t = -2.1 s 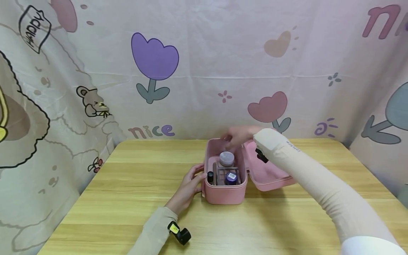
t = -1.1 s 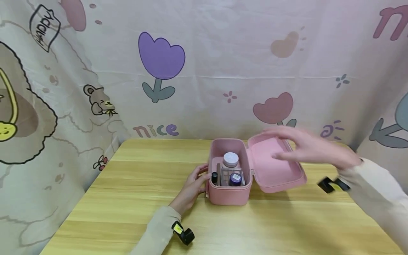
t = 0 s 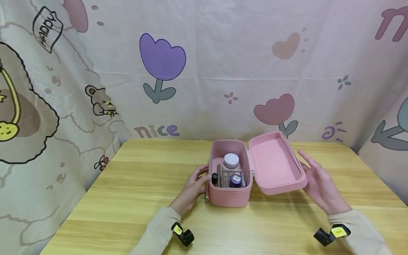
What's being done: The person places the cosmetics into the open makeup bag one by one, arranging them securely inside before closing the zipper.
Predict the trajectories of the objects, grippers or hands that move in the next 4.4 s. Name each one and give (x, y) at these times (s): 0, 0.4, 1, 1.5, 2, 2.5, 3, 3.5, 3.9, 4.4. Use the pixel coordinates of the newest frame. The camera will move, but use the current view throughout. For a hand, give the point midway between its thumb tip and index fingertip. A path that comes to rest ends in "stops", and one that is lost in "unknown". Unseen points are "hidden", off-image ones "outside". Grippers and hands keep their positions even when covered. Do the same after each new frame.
pink makeup case with silver handle: (240, 176) (240, 176) (241, 176) (240, 175) (239, 173) (235, 171) (231, 168) (229, 169) (230, 168) (230, 165)
right hand: (304, 157) (295, 168) (295, 167) (288, 158) (280, 159) (259, 158) (226, 165) (217, 172) (243, 152) (248, 164)

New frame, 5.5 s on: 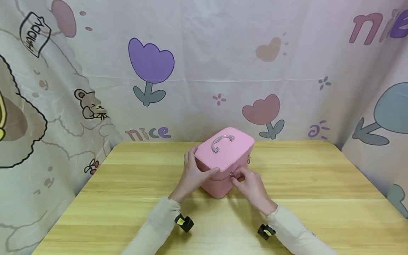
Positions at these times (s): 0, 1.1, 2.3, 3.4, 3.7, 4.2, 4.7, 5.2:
pink makeup case with silver handle: (224, 161) (224, 160) (216, 165) (215, 169) (216, 170) (216, 172) (220, 174) (224, 176)
left hand: (204, 158) (208, 161) (202, 171) (221, 179) (212, 173) (185, 168) (192, 171) (196, 174)
right hand: (229, 180) (220, 191) (244, 180) (228, 201) (239, 200) (248, 195) (249, 192) (220, 202)

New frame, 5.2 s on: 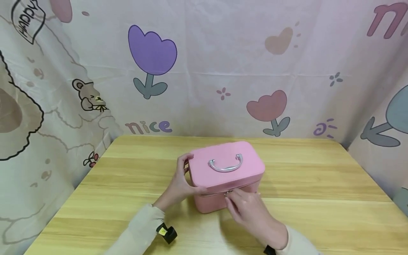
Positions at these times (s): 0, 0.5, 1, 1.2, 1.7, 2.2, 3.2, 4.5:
pink makeup case with silver handle: (226, 175) (227, 179) (222, 180) (221, 179) (225, 176) (229, 173) (231, 173) (235, 174)
left hand: (197, 172) (194, 172) (203, 190) (202, 191) (218, 190) (226, 190) (221, 182) (221, 175)
right hand: (222, 203) (221, 216) (244, 210) (247, 209) (254, 207) (229, 213) (234, 215) (256, 154)

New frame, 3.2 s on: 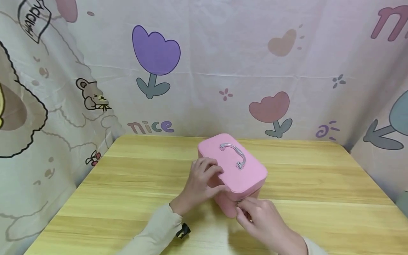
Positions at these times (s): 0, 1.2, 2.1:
right hand: (236, 216) (258, 155) unknown

